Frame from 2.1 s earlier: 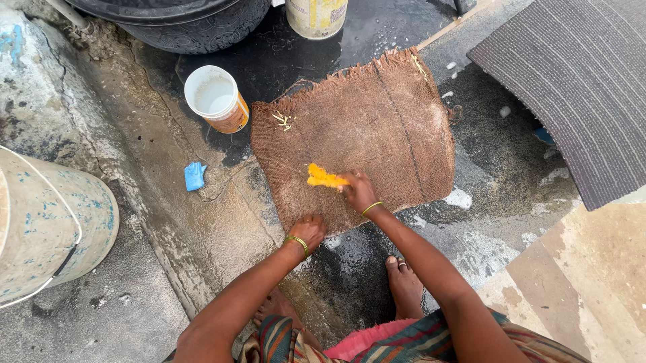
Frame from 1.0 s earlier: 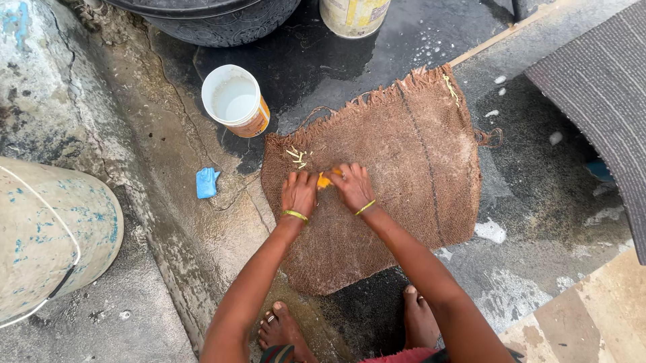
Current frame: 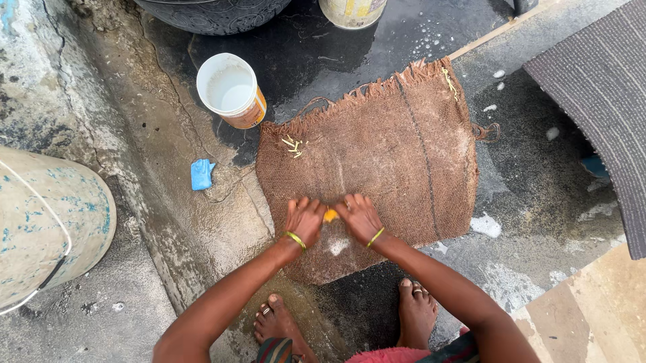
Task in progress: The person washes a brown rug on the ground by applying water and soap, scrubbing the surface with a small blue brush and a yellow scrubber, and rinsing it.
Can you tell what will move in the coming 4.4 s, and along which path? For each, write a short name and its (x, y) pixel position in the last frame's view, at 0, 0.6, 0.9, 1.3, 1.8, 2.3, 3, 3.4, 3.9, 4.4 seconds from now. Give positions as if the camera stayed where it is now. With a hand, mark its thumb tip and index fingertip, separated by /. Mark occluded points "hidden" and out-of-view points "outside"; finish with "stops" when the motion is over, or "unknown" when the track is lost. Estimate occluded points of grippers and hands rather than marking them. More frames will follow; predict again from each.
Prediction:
yellow scrubber: (330, 215) (319, 159) (324, 221) (329, 212) (334, 125) (353, 202) (342, 142) (338, 145) (343, 224) (334, 159)
left hand: (310, 221)/(321, 211) (304, 172)/(307, 154) (309, 232)/(314, 215) (312, 221)/(321, 205) (321, 134)/(325, 120) (338, 214)/(344, 199) (325, 149)/(331, 135) (325, 148)/(330, 138) (326, 234)/(333, 218) (318, 169)/(323, 156)
right hand: (349, 209)/(335, 206) (333, 160)/(321, 152) (339, 220)/(329, 212) (344, 213)/(334, 206) (347, 126)/(337, 117) (367, 201)/(358, 191) (355, 142)/(344, 135) (348, 146)/(343, 137) (358, 227)/(345, 216) (347, 161)/(338, 152)

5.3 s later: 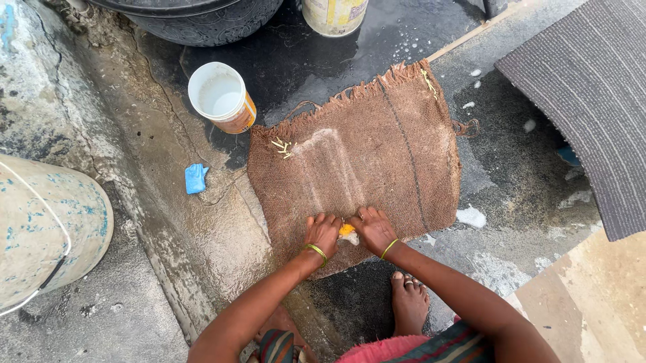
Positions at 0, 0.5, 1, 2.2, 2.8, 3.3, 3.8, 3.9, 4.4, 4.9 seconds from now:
yellow scrubber: (346, 230) (328, 152) (321, 113) (350, 123) (369, 142) (386, 213) (362, 170) (360, 163) (366, 229) (348, 183)
left hand: (331, 237)/(338, 224) (315, 162)/(319, 149) (307, 126)/(311, 114) (339, 130)/(341, 121) (354, 151)/(361, 137) (367, 217)/(376, 209) (346, 172)/(350, 163) (343, 169)/(348, 158) (346, 238)/(355, 226) (327, 193)/(334, 180)
right hand: (359, 231)/(350, 221) (341, 154)/(333, 149) (333, 114)/(324, 107) (359, 127)/(354, 118) (379, 149)/(374, 137) (394, 218)/(387, 207) (374, 171)/(365, 163) (373, 165)/(363, 158) (376, 234)/(369, 223) (356, 182)/(350, 173)

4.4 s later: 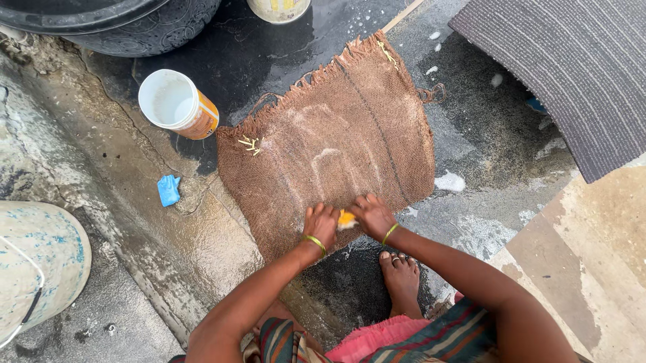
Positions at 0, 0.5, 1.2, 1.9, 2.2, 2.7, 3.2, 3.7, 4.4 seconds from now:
yellow scrubber: (346, 217) (318, 173) (325, 225) (319, 225) (318, 226) (331, 224) stops
left hand: (329, 229)/(336, 216) (302, 188)/(307, 174) (311, 234)/(317, 224) (303, 188)/(303, 181) (287, 179)/(287, 174) (204, 121)/(202, 124) (298, 132)/(307, 127) (327, 169)/(331, 173) (305, 204)/(299, 166)
right hand: (358, 219)/(349, 210) (328, 172)/(320, 164) (338, 222)/(328, 217) (340, 226)/(329, 215) (337, 227)/(328, 216) (323, 217)/(324, 196) (325, 163)/(325, 176) (329, 174)/(323, 160) (511, 180)/(524, 171)

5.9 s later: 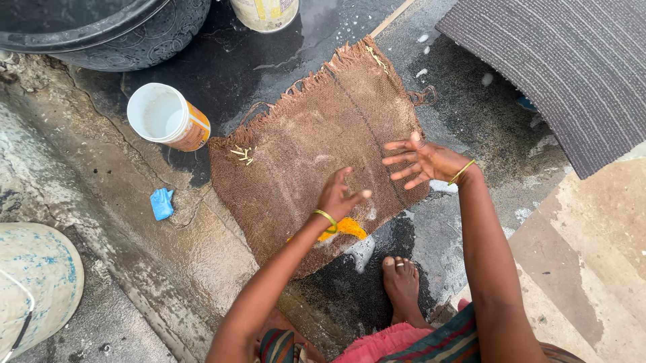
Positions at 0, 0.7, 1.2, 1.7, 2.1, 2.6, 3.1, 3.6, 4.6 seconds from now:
yellow scrubber: (340, 226) (340, 226) (329, 234) (281, 165) (235, 212) (195, 150) (348, 77) (252, 120) (288, 165)
left hand: (369, 198)/(350, 167) (376, 277)/(374, 272) (319, 245)/(321, 225) (258, 198)/(247, 180) (226, 209)/(211, 190) (225, 198)/(208, 187) (280, 166)/(277, 149) (279, 162)/(270, 151) (273, 155)/(267, 137)
right hand: (415, 135)/(386, 147) (415, 240)/(415, 245) (336, 244)/(330, 216) (303, 178)/(300, 164) (266, 222)/(251, 210) (224, 159)/(216, 148) (366, 98)/(367, 86) (274, 139)/(269, 128) (304, 184)/(300, 172)

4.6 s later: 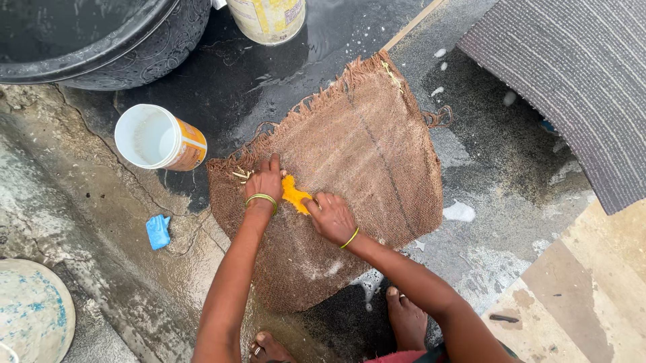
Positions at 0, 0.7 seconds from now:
yellow scrubber: (299, 199) (356, 175)
left hand: (280, 175)/(273, 155) (260, 190)/(248, 178)
right hand: (313, 211)/(309, 198) (365, 198)/(368, 184)

